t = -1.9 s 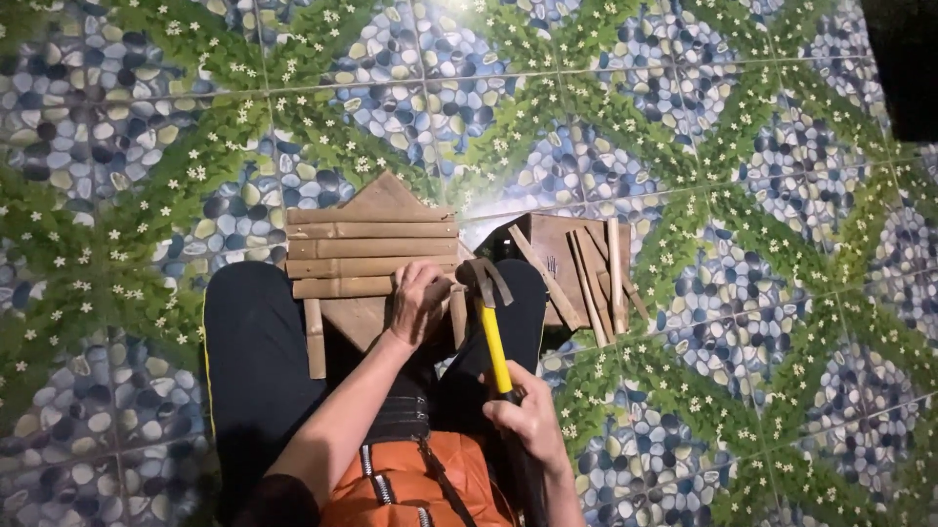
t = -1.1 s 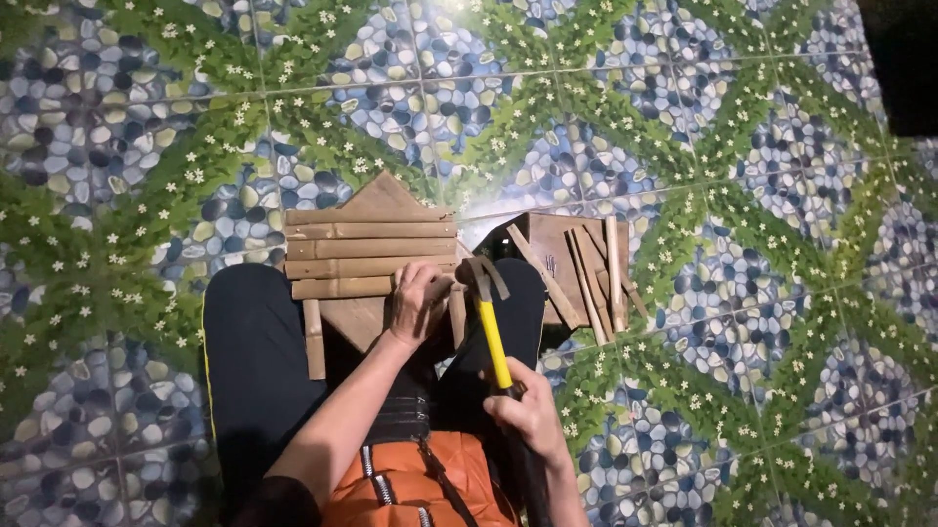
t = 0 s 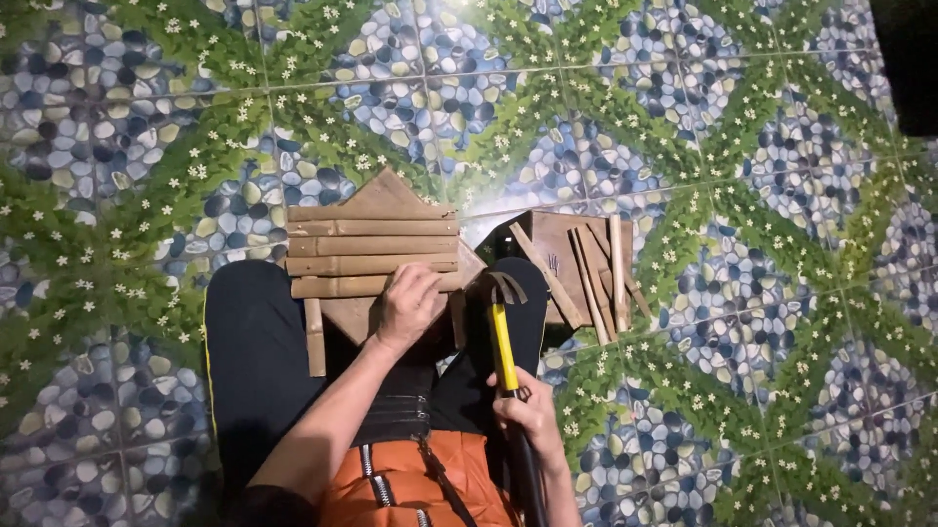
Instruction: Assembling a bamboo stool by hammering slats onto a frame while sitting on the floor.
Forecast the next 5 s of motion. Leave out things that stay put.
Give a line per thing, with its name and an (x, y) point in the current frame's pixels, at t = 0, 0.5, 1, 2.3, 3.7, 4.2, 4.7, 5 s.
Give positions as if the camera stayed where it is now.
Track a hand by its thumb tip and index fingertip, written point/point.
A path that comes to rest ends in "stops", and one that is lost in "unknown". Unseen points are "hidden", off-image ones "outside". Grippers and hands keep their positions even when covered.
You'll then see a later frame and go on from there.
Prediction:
yellow-handled claw hammer: (510, 384) (520, 384) (557, 371) (531, 344) (487, 301) (511, 325) (512, 342) (517, 339)
slatted bamboo stool frame: (372, 247) (372, 247) (369, 241) (287, 143) (287, 144) (271, 174) (266, 182) (266, 179)
flat bamboo slat: (374, 285) (375, 288) (380, 284) (256, 188) stops
wooden-topped work stool: (381, 262) (381, 262) (377, 256) (301, 181) (297, 180) (290, 205) stops
left hand: (436, 281)/(438, 278) (435, 322)/(439, 299) (437, 311)/(439, 292) (322, 241)/(325, 206) (280, 217)/(232, 219) (258, 248)/(226, 270) (252, 250)/(223, 272) (253, 251)/(216, 268)
right hand: (497, 406)/(488, 385) (508, 404)/(497, 385) (541, 383)/(539, 360) (514, 351)/(513, 337) (472, 307)/(470, 286) (495, 335)/(494, 317) (498, 354)/(495, 332) (501, 348)/(499, 326)

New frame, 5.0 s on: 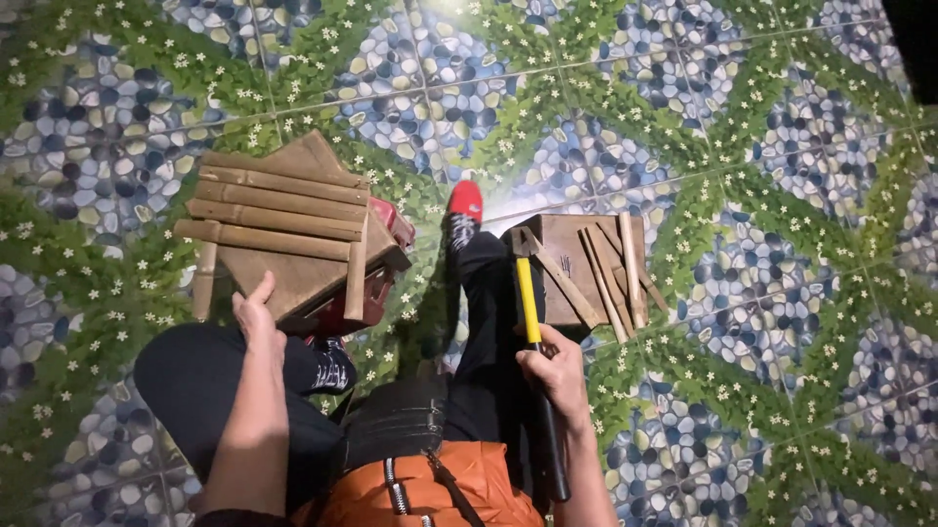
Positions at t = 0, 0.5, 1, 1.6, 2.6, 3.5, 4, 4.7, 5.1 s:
yellow-handled claw hammer: (533, 346) (539, 354) (546, 355) (543, 353) (426, 347) (437, 345) stops
slatted bamboo stool frame: (278, 205) (278, 205) (309, 211) (344, 229) (383, 260) stops
flat bamboo slat: (264, 240) (264, 240) (264, 240) (264, 240) (264, 240) (391, 360) (380, 354) (393, 343) (395, 335)
wooden-topped work stool: (299, 233) (299, 233) (321, 240) (357, 251) (395, 280) stops
left hand: (271, 275)/(237, 294) (268, 268)/(238, 290) (288, 281)/(268, 286) (347, 286)/(319, 292) (382, 339)/(388, 317) (377, 356)/(376, 345) (367, 357)/(369, 335) (379, 349)/(368, 332) (383, 337)/(375, 329)
right hand: (518, 357)/(514, 335) (524, 367)/(521, 347) (529, 366)/(527, 342) (529, 364)/(527, 341) (428, 369)/(433, 344) (570, 276)/(566, 275) (577, 268)/(570, 263) (565, 257)/(579, 265) (566, 257)/(573, 272)

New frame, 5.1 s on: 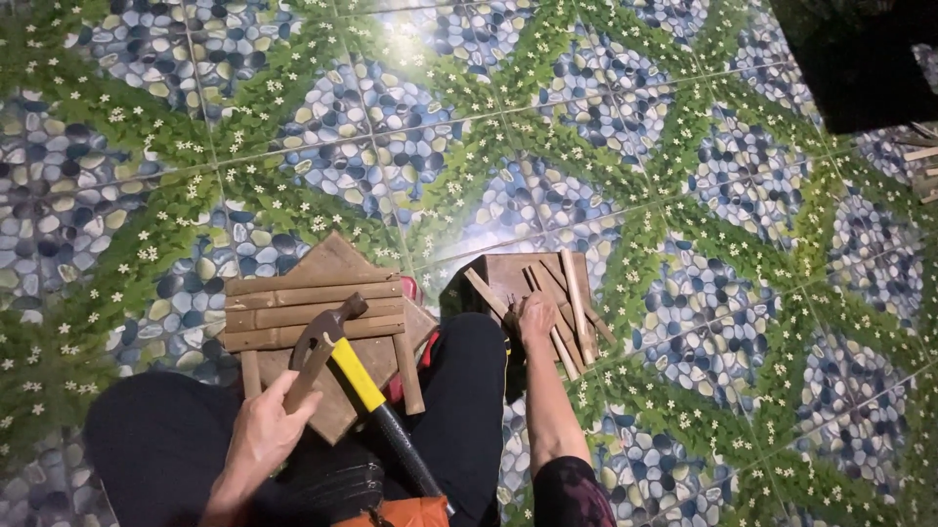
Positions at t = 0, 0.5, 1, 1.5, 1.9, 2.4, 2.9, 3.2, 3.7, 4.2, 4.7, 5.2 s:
yellow-handled claw hammer: (375, 403) (375, 403) (375, 403) (375, 403) (375, 403) (375, 403) (375, 403) (375, 403) (377, 389) (429, 382) (447, 379) (462, 383)
flat bamboo slat: (276, 422) (282, 424) (287, 422) (303, 409) (301, 406) (337, 401) (280, 420) (284, 414) (288, 411) (332, 406) (354, 415) (346, 405)
left hand: (318, 399)/(310, 390) (330, 398)/(321, 394) (335, 389)/(327, 394) (354, 383)/(348, 383) (359, 373)/(358, 376) (409, 362)/(402, 365) (379, 373)/(365, 378) (374, 368)/(360, 380) (356, 372)/(349, 385) (398, 374)/(394, 378) (418, 380)/(417, 382) (426, 390)/(398, 352)
right hand: (519, 297)/(527, 311) (523, 305)/(527, 305) (520, 299)/(531, 300) (528, 303)/(527, 304) (530, 297)/(535, 303) (412, 353)/(418, 322) (381, 378)/(387, 357) (372, 384)/(381, 354) (359, 396)/(351, 368) (402, 384)/(414, 389) (422, 381)/(427, 392) (438, 386)/(449, 397)

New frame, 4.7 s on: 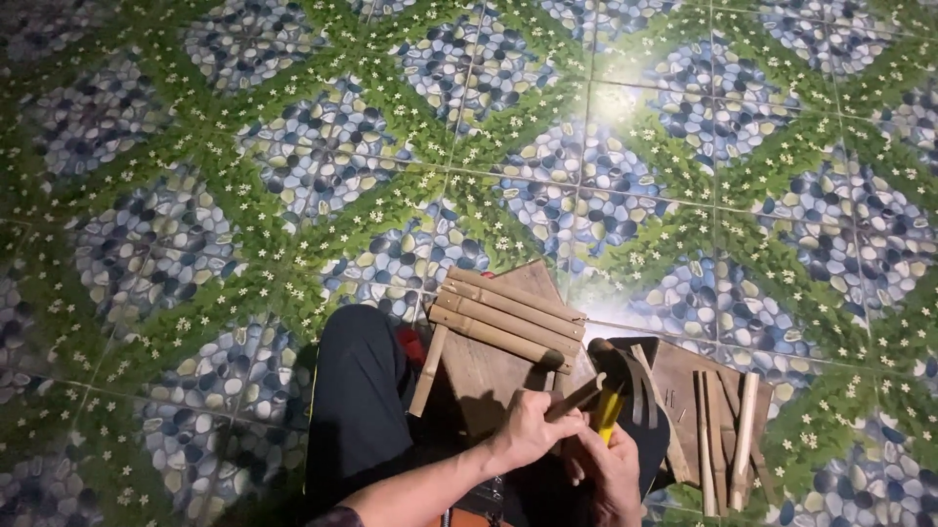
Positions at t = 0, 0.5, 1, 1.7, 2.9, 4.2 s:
yellow-handled claw hammer: (604, 436) (619, 447) (648, 470) (626, 459) (623, 464) (617, 461)
flat bamboo slat: (539, 423) (528, 410) (484, 373) (489, 352) stops
left hand: (583, 422)/(579, 424) (586, 435)/(569, 387) (527, 394)/(536, 374) (521, 379)/(536, 364) (481, 349)/(481, 346) (563, 376)/(564, 376)
right hand: (579, 425)/(579, 437) (594, 438)/(599, 453) (624, 447)/(625, 464) (608, 436)/(607, 439) (604, 443)/(603, 444) (597, 443)/(599, 437)

